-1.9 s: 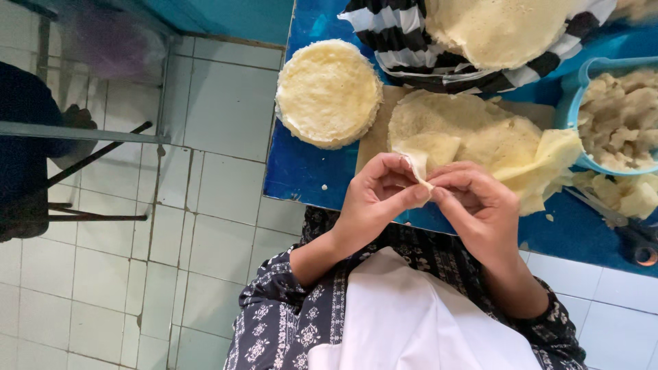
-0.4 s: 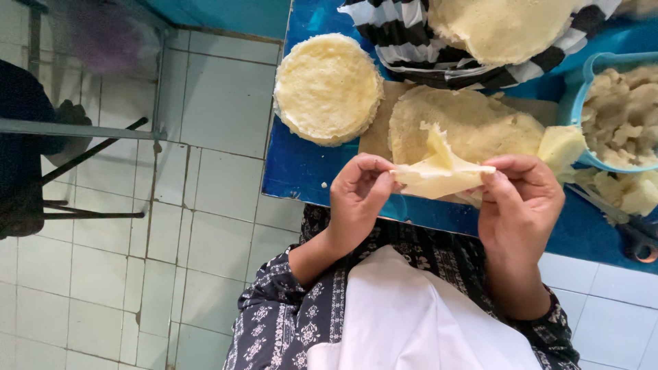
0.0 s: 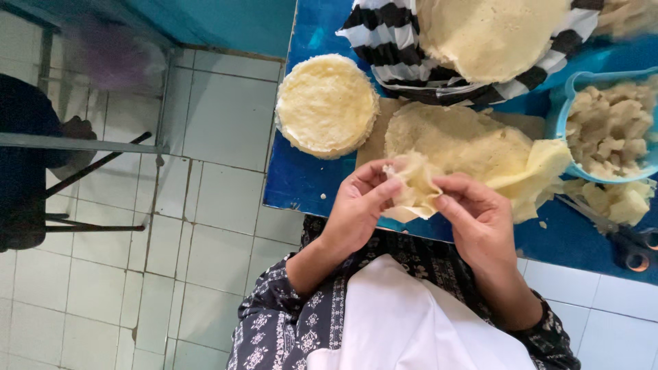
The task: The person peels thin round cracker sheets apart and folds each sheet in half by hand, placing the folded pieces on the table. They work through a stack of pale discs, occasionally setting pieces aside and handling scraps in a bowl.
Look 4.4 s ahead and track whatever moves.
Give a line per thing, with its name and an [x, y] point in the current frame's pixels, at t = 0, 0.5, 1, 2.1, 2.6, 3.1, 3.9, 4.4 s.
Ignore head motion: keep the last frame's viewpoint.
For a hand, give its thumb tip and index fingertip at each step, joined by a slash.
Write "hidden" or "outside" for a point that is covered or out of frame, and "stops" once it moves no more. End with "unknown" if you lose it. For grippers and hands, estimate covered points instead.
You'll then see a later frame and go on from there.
thin pale round sheet: [403, 187] [366, 178] [526, 151] hidden hidden hidden hidden hidden
thin pale round sheet: [422, 185] [509, 195] outside [543, 161] stops
thin pale round sheet: hidden hidden hidden [430, 142] [431, 159] [425, 157] [416, 166] [412, 185]
thin pale round sheet: hidden hidden hidden [434, 140] [448, 146] [441, 144] [427, 166] [437, 181]
left hand: [395, 180]/[401, 164] [323, 167]/[334, 167] [531, 201]/[575, 165] [422, 165]/[428, 141] [408, 164]/[416, 163] [417, 181]/[419, 168] [398, 167]/[404, 160] [380, 162]/[403, 159]
right hand: [438, 199]/[435, 179] [552, 205]/[543, 185] outside [433, 168]/[431, 165] [440, 182]/[436, 178] [437, 178]/[435, 174] [448, 161]/[443, 159] [475, 146]/[456, 147]

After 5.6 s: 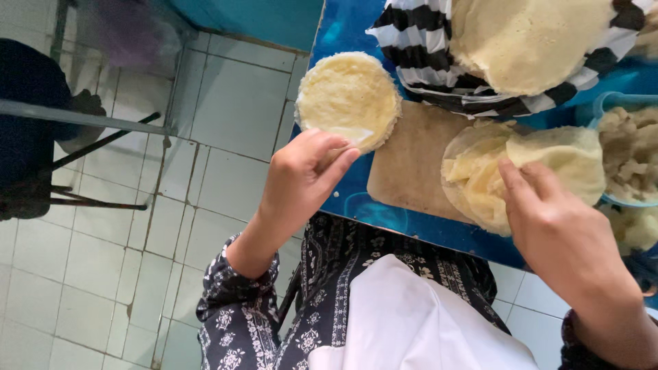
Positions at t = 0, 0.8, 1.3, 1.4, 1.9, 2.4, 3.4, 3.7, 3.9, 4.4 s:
thin pale round sheet: [347, 137] [344, 86] [338, 101] [338, 101] [349, 105] [349, 105] hidden hidden hidden hidden
thin pale round sheet: [555, 164] [540, 163] [531, 163] [531, 163] [536, 169] [523, 177] [332, 134] [309, 75] [327, 103] [335, 105]
left hand: [353, 154]/[343, 144] [304, 91]/[295, 78] [318, 142]/[322, 133] [320, 145]/[321, 137] [378, 176]/[382, 161] [482, 172]/[507, 147] [329, 104]/[331, 98] [308, 102]/[312, 92] [320, 123]/[321, 117] [322, 142]/[319, 140]
right hand: [514, 200]/[509, 167] [372, 51]/[370, 49] [377, 136]/[363, 128] [385, 135]/[367, 130] [469, 204]/[476, 188] [549, 174]/[536, 153] [395, 91]/[400, 82] [381, 96]/[379, 90] [383, 128]/[376, 121] [400, 130]/[389, 121]

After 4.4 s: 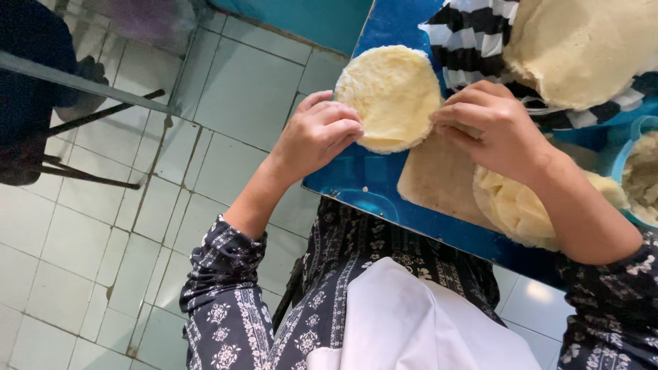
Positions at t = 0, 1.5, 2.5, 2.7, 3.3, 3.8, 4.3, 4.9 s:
thin pale round sheet: hidden hidden hidden hidden hidden [547, 197] [467, 154] [407, 52]
thin pale round sheet: hidden [597, 199] [395, 111] [390, 105] [396, 100] stops
thin pale round sheet: [389, 97] [420, 109] hidden hidden hidden hidden hidden hidden
left hand: [359, 135]/[357, 132] [588, 193]/[621, 159] [378, 77]/[377, 73] [374, 65]/[374, 57] [355, 64]/[356, 36] [536, 198]/[583, 168] [467, 141]/[450, 147] [380, 76]/[377, 66]
right hand: [443, 132]/[435, 122] [652, 181]/[640, 164] [425, 74]/[426, 66] [418, 71]/[415, 62] [477, 110]/[481, 105] [570, 209]/[566, 195] [498, 132]/[493, 117] [455, 61]/[458, 54]

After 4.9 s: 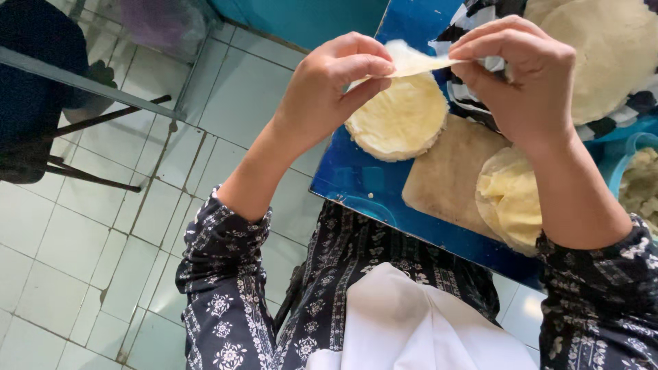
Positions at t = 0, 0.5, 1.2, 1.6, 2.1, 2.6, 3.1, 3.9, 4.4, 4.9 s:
thin pale round sheet: [413, 62] [394, 102] [402, 111] [402, 111] hidden hidden hidden hidden hidden hidden
thin pale round sheet: hidden hidden [540, 199] [552, 207] [422, 98] [394, 106] [408, 107] stops
thin pale round sheet: hidden hidden hidden hidden hidden hidden [523, 196] [581, 221] [538, 181] [454, 172]
left hand: [388, 83]/[386, 74] [362, 129]/[363, 125] [488, 203]/[508, 191] [554, 197]/[560, 178] [419, 71]/[415, 62] [368, 139]/[374, 132] [392, 176]/[395, 163] [560, 212]/[607, 182] [553, 157]/[563, 153] [462, 138]/[470, 141]
right hand: [458, 71]/[461, 65] [433, 139]/[422, 131] [527, 228]/[534, 221] [616, 196]/[601, 180] [474, 75]/[478, 65] [430, 142]/[418, 133] [495, 180]/[502, 170] [589, 233]/[591, 226] [582, 180]/[571, 151] [469, 206]/[463, 171]

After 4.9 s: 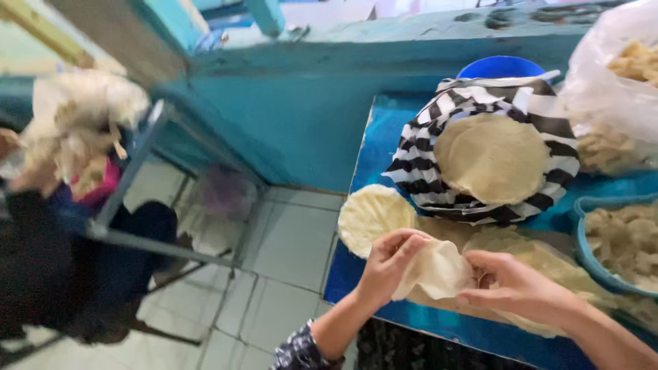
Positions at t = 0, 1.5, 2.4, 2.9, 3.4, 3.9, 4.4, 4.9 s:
thin pale round sheet: [434, 269] [365, 228] [372, 235] stops
thin pale round sheet: hidden hidden [510, 286] [510, 286] [510, 286] [502, 282] [618, 273] [520, 248]
left hand: [420, 239]/[430, 240] [348, 266]/[351, 256] [474, 297]/[481, 291] [480, 299]/[483, 293] [465, 302]/[478, 296] [463, 305]/[475, 299] [460, 309]/[472, 300] [463, 289]/[453, 261]
right hand: [456, 299]/[445, 267] [404, 249]/[389, 245] [508, 310]/[518, 303] [511, 306]/[520, 303] [502, 308]/[508, 300] [496, 295]/[511, 298] outside/[651, 273] [549, 247]/[543, 230]

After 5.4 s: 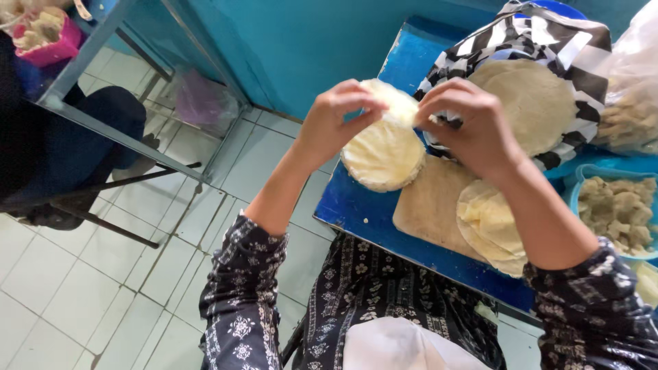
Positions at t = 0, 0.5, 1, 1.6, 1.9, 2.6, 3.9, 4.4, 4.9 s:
thin pale round sheet: [389, 106] [382, 139] [382, 140] [382, 140] [382, 140] hidden hidden hidden hidden
thin pale round sheet: hidden hidden [486, 199] [522, 209] [467, 168] [383, 117] [386, 134] stops
left hand: [377, 118]/[382, 112] [361, 152]/[360, 148] [369, 170]/[371, 159] [517, 201]/[534, 174] [447, 166]/[452, 165] [370, 130]/[373, 123] [357, 111]/[358, 92] [480, 204]/[488, 174] [462, 193]/[462, 186]
right hand: [422, 124]/[421, 119] [403, 161]/[401, 157] [467, 192]/[478, 185] [556, 203]/[552, 195] [502, 161]/[497, 144] [407, 130]/[403, 125] [458, 137]/[461, 137] [500, 207]/[498, 198] [496, 214]/[488, 205]

